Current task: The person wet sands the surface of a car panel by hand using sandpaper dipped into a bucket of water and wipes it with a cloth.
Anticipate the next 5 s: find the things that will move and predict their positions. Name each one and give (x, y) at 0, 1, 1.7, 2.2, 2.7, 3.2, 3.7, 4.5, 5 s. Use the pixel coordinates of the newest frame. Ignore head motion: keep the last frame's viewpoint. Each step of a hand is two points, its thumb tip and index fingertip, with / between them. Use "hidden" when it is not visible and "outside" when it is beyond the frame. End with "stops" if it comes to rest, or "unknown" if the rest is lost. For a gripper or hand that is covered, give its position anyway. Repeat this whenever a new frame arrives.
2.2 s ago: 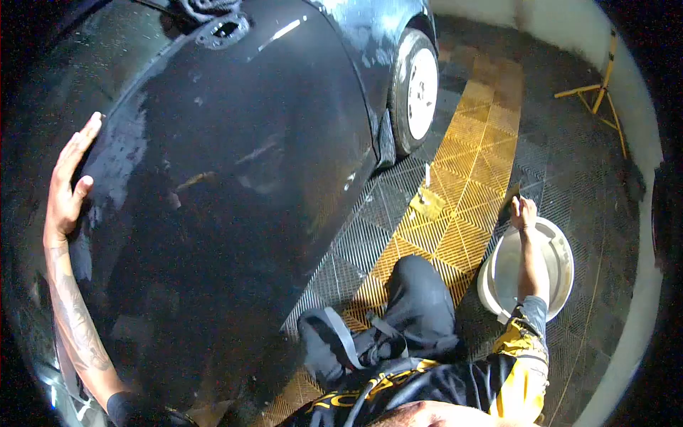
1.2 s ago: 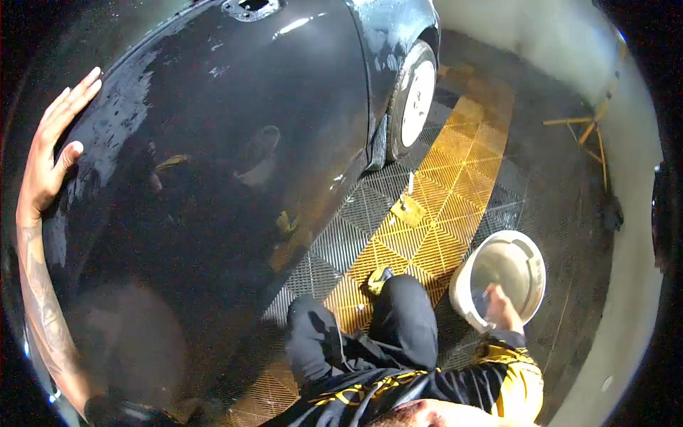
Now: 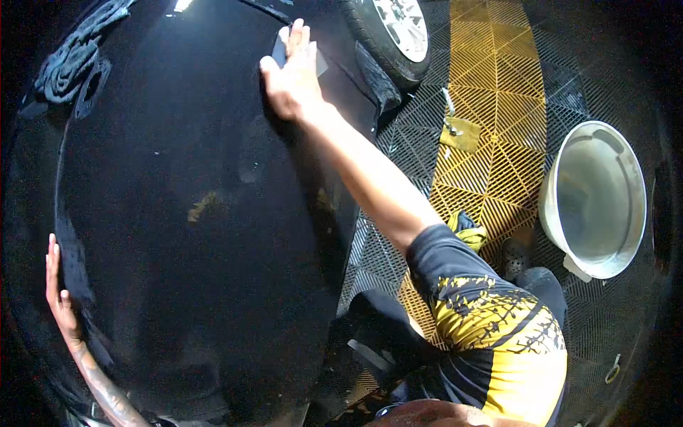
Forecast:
gray sandpaper sheet: (300, 56) (303, 46) (300, 77) (324, 86) (333, 141) (357, 146) (365, 121) (361, 143) (363, 170)
left hand: (67, 291)/(55, 243) (69, 289)/(57, 243) (66, 291)/(56, 244) (66, 290)/(56, 243) (47, 294)/(37, 243) (44, 277)/(35, 247) stops
right hand: (256, 75)/(279, 38) (281, 70)/(280, 35) (268, 95)/(284, 49) (288, 100)/(314, 62) (313, 148)/(332, 111) (339, 159)/(354, 127) (349, 134)/(364, 110) (348, 146)/(368, 124) (355, 170)/(368, 144)

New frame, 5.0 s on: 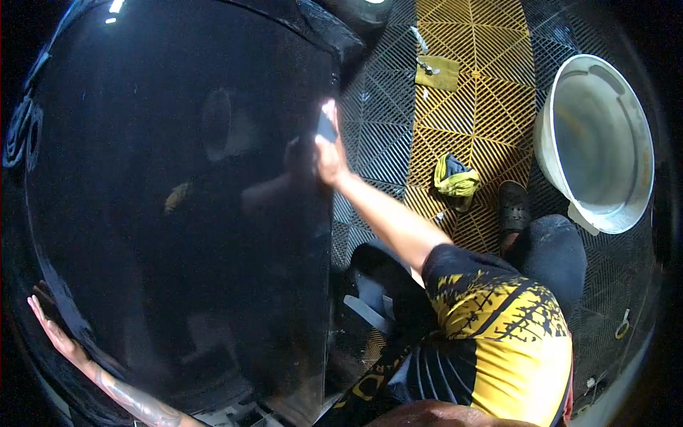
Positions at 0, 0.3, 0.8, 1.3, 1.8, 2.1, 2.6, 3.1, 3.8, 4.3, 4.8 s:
gray sandpaper sheet: (327, 126) (317, 129) (329, 89) (306, 73) (306, 105) (294, 96) (320, 68) (308, 59) (279, 65) (261, 73) (244, 88)
right hand: (317, 128)/(327, 97) (304, 136)/(318, 100) (316, 88)/(329, 68) (287, 87)/(309, 60) (278, 104)/(303, 73) (266, 88)/(297, 64) (300, 61)/(318, 53) (285, 71)/(307, 45) (248, 86)/(269, 42) (237, 94)/(253, 44) (229, 112)/(219, 59)

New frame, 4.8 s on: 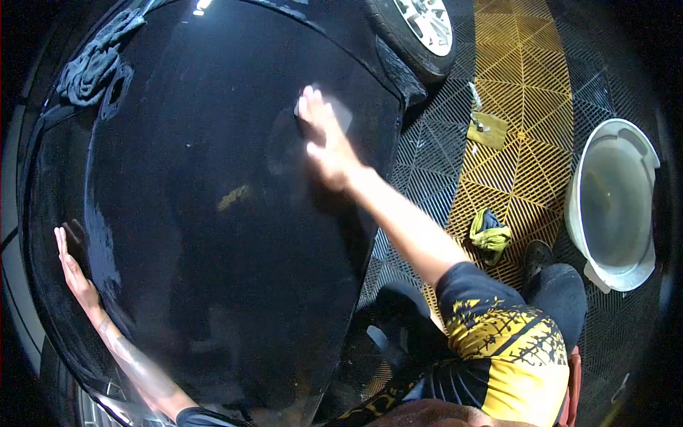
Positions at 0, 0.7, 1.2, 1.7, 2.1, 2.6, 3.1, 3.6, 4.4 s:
gray sandpaper sheet: (327, 115) (303, 120) (329, 62) (281, 138) (255, 166) (266, 105) (287, 105) (272, 189) (311, 161)
right hand: (310, 132)/(309, 85) (283, 152)/(278, 100) (298, 84)/(315, 44) (256, 158)/(263, 102) (236, 165)/(233, 113) (241, 147)/(239, 86) (254, 140)/(259, 92) (265, 211)/(245, 165) (293, 187)/(295, 138)

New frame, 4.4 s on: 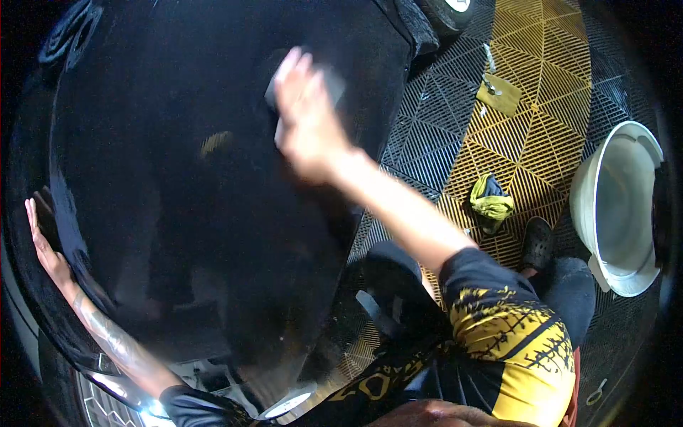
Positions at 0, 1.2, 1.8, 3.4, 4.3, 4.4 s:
gray sandpaper sheet: (306, 96) (373, 105) (375, 132) (323, 127) (293, 83) (321, 21)
right hand: (282, 125)/(288, 68) (343, 120)/(365, 79) (349, 143)/(374, 109) (299, 137)/(308, 91) (268, 125)/(269, 61) (276, 55)/(305, 5)

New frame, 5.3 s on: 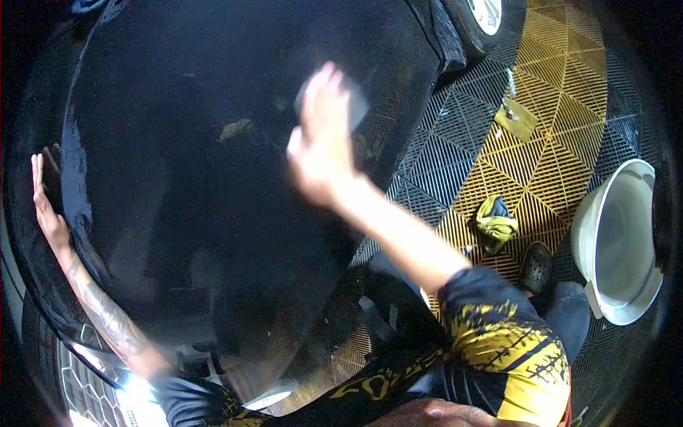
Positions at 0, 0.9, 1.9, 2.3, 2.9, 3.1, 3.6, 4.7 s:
gray sandpaper sheet: (333, 102) (323, 84) (615, 248) (625, 214) (128, 91) outside (152, 170) (168, 221)
left hand: (37, 195)/(37, 155) (41, 193)/(37, 155) (46, 173)/(33, 145) (50, 164)/(42, 136) (49, 170)/(40, 139) (41, 175)/(40, 143) (52, 170)/(54, 138) (56, 161)/(52, 137)
right hand: (299, 123)/(327, 69) (309, 110)/(308, 56) (634, 248)/(625, 242) (640, 196)/(631, 196) (143, 134)/(93, 91) (170, 17)/outside (162, 201)/(126, 169) (177, 239)/(131, 208)

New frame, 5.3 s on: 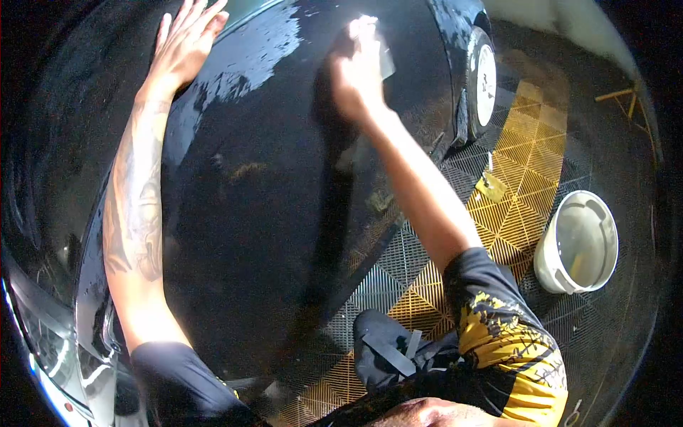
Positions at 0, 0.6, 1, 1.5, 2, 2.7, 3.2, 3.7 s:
gray sandpaper sheet: (371, 56) (364, 112) (389, 110) (412, 71) (427, 45) (350, 98) (358, 62) (308, 142)
left hand: (223, 18)/outside (220, 21)/(221, 2) (234, 23)/(227, 4) (241, 25)/(228, 2) (241, 21)/(231, 0) (222, 28)/(218, 9) unknown
right hand: (329, 81)/(337, 44) (342, 136)/(351, 80) (364, 131)/(377, 78) (387, 86)/(405, 49) (400, 54)/(415, 27) (335, 126)/(339, 76) (332, 85)/(347, 43) (291, 170)/(285, 115)

